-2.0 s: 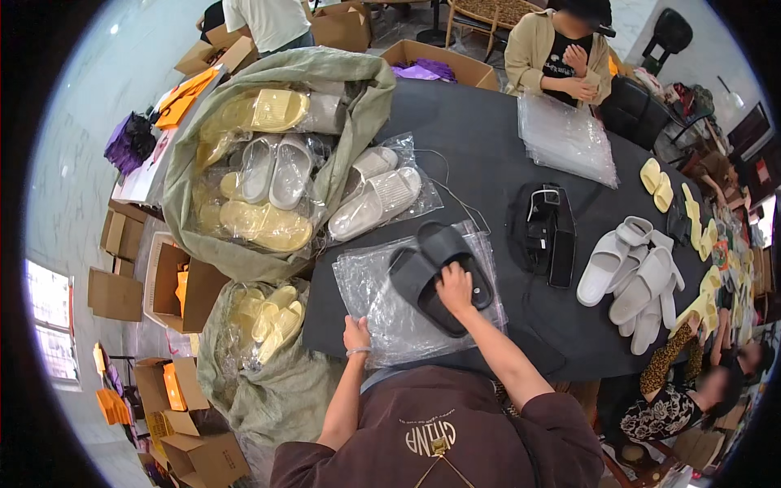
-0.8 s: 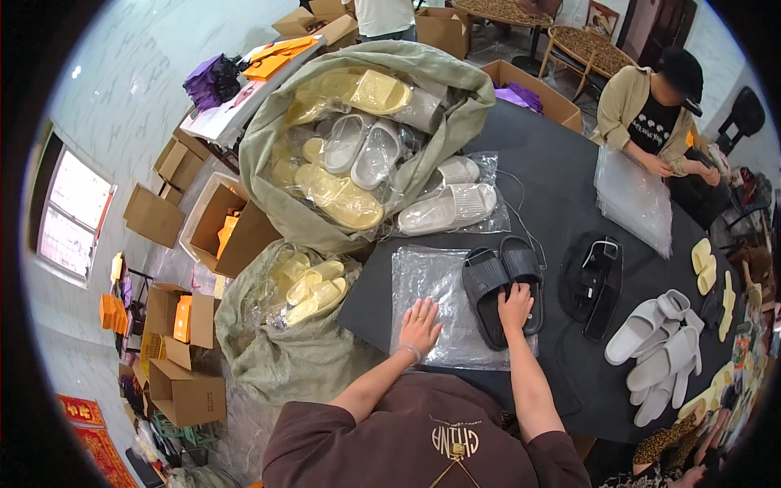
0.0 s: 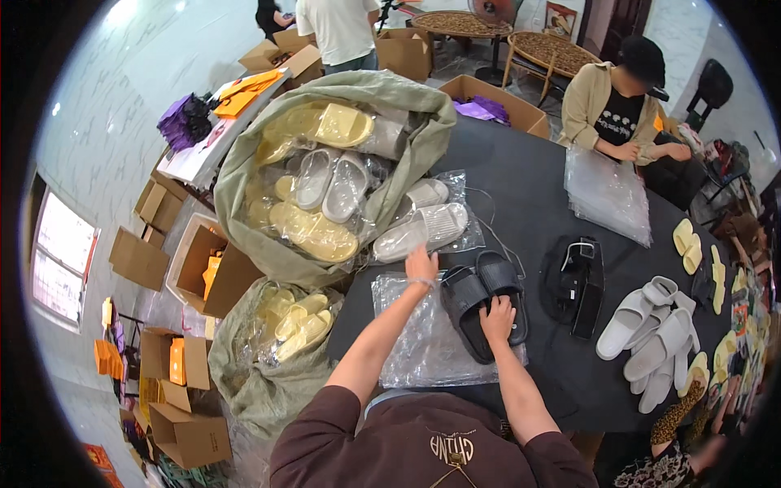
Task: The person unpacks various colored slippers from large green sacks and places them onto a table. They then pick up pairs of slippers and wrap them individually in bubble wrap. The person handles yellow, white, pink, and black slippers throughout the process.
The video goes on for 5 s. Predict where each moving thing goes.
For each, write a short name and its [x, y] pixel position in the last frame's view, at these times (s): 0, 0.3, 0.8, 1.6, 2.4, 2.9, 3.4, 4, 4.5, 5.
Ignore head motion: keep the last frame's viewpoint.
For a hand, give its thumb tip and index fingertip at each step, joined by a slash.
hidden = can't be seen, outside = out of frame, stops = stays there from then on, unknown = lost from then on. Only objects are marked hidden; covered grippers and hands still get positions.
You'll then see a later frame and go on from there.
pair of black slippers: [484, 305] [487, 305] [486, 305] [484, 305] [532, 284] [671, 322] [660, 341] stops
pair of white slippers: [419, 223] [422, 221] [424, 218] [418, 267] [432, 287] [438, 289] [442, 288] [440, 279] [437, 299] [453, 325]
clear plastic bag: [427, 220] [431, 217] [430, 215] [417, 258] [433, 278] [439, 282] [438, 281] [434, 279] [425, 299] [438, 326]
left hand: [435, 255]/[425, 244] [437, 242]/[423, 239] [426, 231]/[421, 232] [421, 210]/[421, 225] [410, 315]/[396, 317] [410, 314]/[398, 317] [422, 304]/[414, 305] [434, 315]/[429, 312] [468, 393]/[472, 379] [395, 354]/[389, 355]
right hand: [484, 308]/[495, 297] [484, 306]/[495, 298] [484, 306]/[494, 298] [484, 305]/[496, 295] [510, 284]/[512, 280] [678, 308]/[686, 307] [484, 350]/[479, 341] [450, 275]/[454, 263] [451, 294]/[448, 284] [456, 334]/[454, 319]

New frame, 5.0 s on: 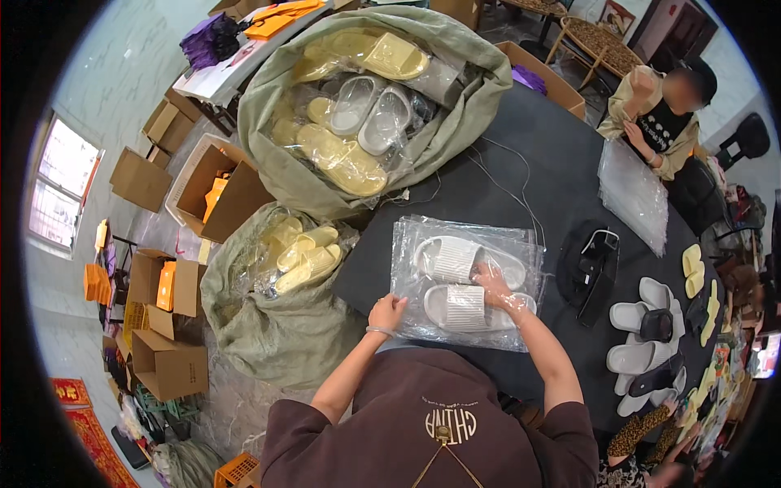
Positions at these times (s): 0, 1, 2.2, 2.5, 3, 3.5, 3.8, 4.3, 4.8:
pair of white slippers: [470, 283] [516, 286] [450, 284] [505, 279] [503, 277] [499, 276] [447, 272] [457, 274] [465, 270]
large green woven sack: [366, 110] [366, 110] [366, 110] [366, 110] [366, 110] [366, 110] [366, 110] [366, 110] [391, 98]
left hand: [405, 302]/[397, 303] [418, 315]/[415, 271] [408, 298]/[410, 270] [415, 302]/[412, 263] [423, 252]/[416, 224] [419, 308]/[409, 269] [404, 323]/[407, 274] [430, 178]/[423, 150] [417, 65]/[415, 64]
right hand: [469, 293]/[470, 277] [514, 289]/[510, 282] [452, 286]/[454, 278] [511, 275]/[519, 265] [501, 280]/[516, 267] [505, 280]/[510, 267] [449, 277]/[450, 265] [462, 291]/[466, 268] [474, 137]/[479, 127]

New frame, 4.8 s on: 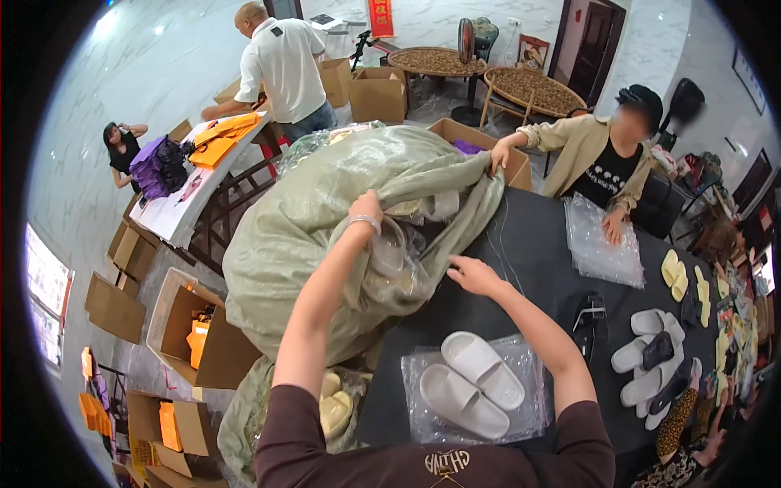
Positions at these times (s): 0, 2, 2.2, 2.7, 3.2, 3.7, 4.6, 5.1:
large green woven sack: [354, 238] [356, 241] [361, 229] [364, 235] [362, 238] [359, 243] [349, 210] [339, 223]
bagged gray slippers: hidden [427, 187] [430, 178] [511, 259] [575, 210] stops
bagged yellow slippers: [348, 240] [348, 240] [348, 240] [348, 240] [379, 182] [401, 187] [475, 224] [475, 224]
left hand: [375, 203]/[372, 200] [337, 157]/[331, 161] [365, 146]/[367, 132] [378, 157]/[380, 156] [373, 156]/[372, 157] [363, 150]/[361, 150] [330, 93]/[327, 104] [308, 118]/[293, 104]
right hand: [451, 275]/[452, 259] [428, 200]/[419, 181] [456, 215]/[445, 208] [558, 288]/[556, 287] [407, 242]/[395, 203] [455, 235]/[435, 224] [426, 184]/[442, 159] [418, 148]/[407, 151]

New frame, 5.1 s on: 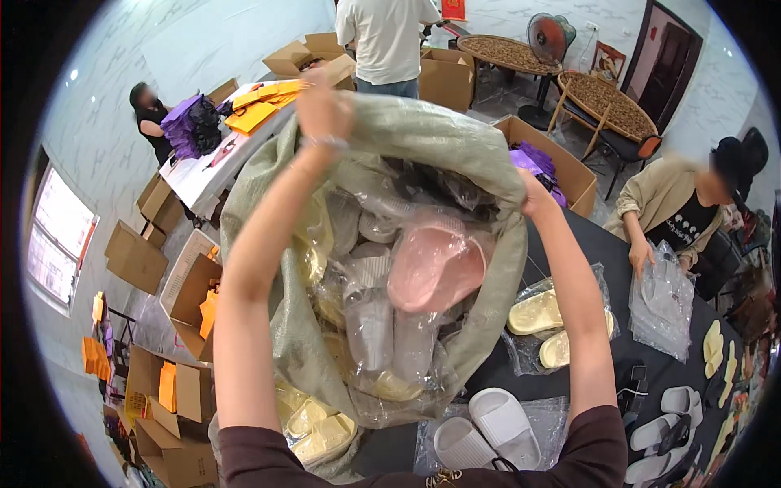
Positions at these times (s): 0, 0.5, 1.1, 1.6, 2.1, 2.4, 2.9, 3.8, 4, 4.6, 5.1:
large green woven sack: [378, 254] [380, 264] [380, 264] [378, 258] [375, 273] [377, 273] [382, 265] [381, 267] [386, 273] [380, 294] [370, 297]
bagged black slippers: [433, 187] [433, 187] [436, 215] [460, 311] [575, 327] [578, 280] [570, 281] stops
bagged gray slippers: hidden hidden hidden hidden [410, 210] [410, 210] [410, 210] [410, 210] [410, 210] [410, 210] [380, 241]
left hand: [353, 97]/[335, 74] [442, 132]/[451, 128] [456, 133]/[453, 128] [456, 128]/[433, 125] [413, 144]/[393, 142] [434, 148]/[408, 145] [459, 132]/[456, 145] [306, 131]/[311, 126] [314, 150]/[319, 157] [307, 159]/[291, 160] [288, 329]/[254, 292]
right hand: [501, 162]/[485, 162] [550, 181]/[556, 174] [455, 224]/[447, 201] [508, 332]/[505, 331] [588, 365]/[591, 365] [585, 324]/[583, 313] [481, 213]/[501, 182] [485, 165]/[466, 165] [516, 154]/[498, 154] [440, 201]/[443, 163] [387, 286]/[378, 231]

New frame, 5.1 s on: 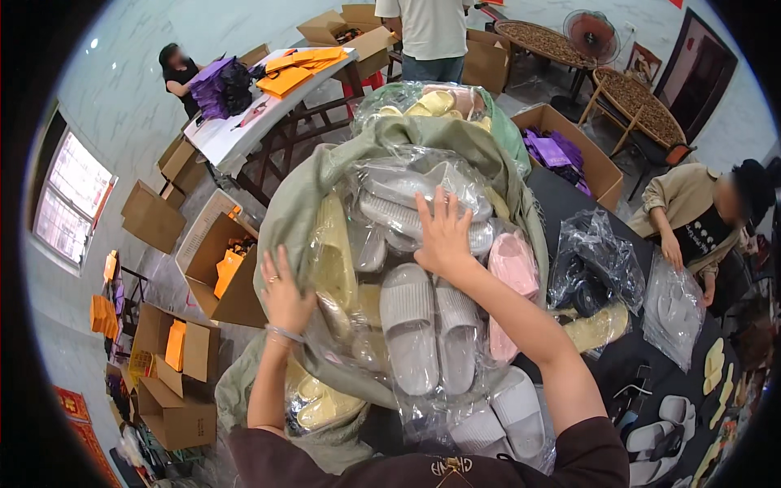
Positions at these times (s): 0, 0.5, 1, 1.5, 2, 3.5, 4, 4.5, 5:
bagged gray slippers: [423, 204] [431, 218] [632, 257] [624, 290] [652, 301] stops
bagged gray slippers: [430, 329] [430, 329] [430, 329] [430, 330] [413, 339] [553, 322] [541, 359] stops
bagged pink slippers: [512, 287] [512, 287] [512, 287] [512, 287] [507, 292] [600, 352] stops
bagged black slippers: hidden hidden [468, 234] [468, 234] [468, 234] [468, 234] [468, 234] [474, 229] [617, 255]
bagged yellow slippers: [430, 354] [430, 354] [430, 354] [430, 354] [430, 354] [430, 354] [430, 354] [418, 341] [421, 340]
left hand: [317, 287]/[287, 247] [309, 299]/[276, 244] [360, 342]/[331, 314] [422, 352]/[373, 336] [391, 355]/[381, 345] [525, 331]/[496, 290] [479, 334]/[480, 318] [444, 372]/[415, 330] [446, 349]/[408, 324]
right hand: [422, 251]/[419, 195] [434, 223]/[433, 208] [631, 271]/[633, 255] [602, 299]/[614, 275] [476, 336]/[510, 297] [563, 371]/[583, 354] [531, 326]/[557, 301] [477, 273]/[493, 246] [609, 325]/[629, 299]

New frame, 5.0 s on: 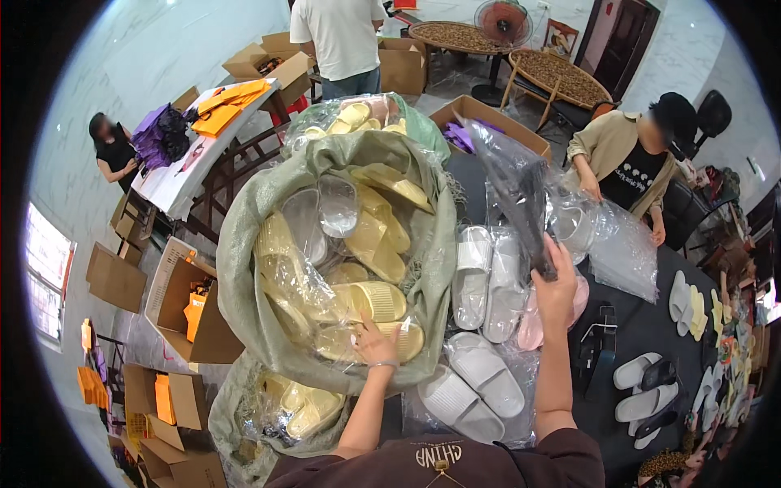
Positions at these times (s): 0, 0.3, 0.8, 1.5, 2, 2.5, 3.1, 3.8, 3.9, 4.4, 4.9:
large green woven sack: [337, 260] [337, 260] [337, 260] [337, 260] [337, 260] [337, 260] [337, 260] [337, 260] [337, 260] [331, 278] [330, 263]
bagged black slippers: [519, 201] [495, 244] [462, 244] stops
bagged yellow slippers: [369, 320] [369, 319] [406, 308] [525, 246] [485, 249] stops
bagged gray slippers: [321, 215] [321, 215] [321, 215] [321, 215] [321, 215] [327, 217] [537, 237] [549, 206] stops
bagged yellow slippers: [287, 276] [287, 276] [287, 276] [287, 276] [280, 281] [282, 273] [337, 241] [546, 242] [546, 245] [526, 276] [524, 291]
left hand: [398, 328]/[358, 312] [391, 320]/[366, 308] [398, 310]/[394, 306] [538, 256]/[531, 230] [309, 320]/[263, 296] [307, 319]/[279, 303] [362, 332]/[336, 319] [531, 312]/[546, 286] [527, 325]/[542, 297] [275, 213]/[255, 193] [258, 154]/[272, 155]
right hand: [533, 265]/[543, 237] [493, 283]/[487, 263] [485, 311]/[494, 287] [534, 314]/[543, 299] [367, 274]/[379, 253] [337, 229]/[340, 226] [530, 282]/[528, 282] [562, 290]/[585, 280] [549, 286]/[572, 272] [532, 298]/[551, 268] [452, 263]/[460, 226]

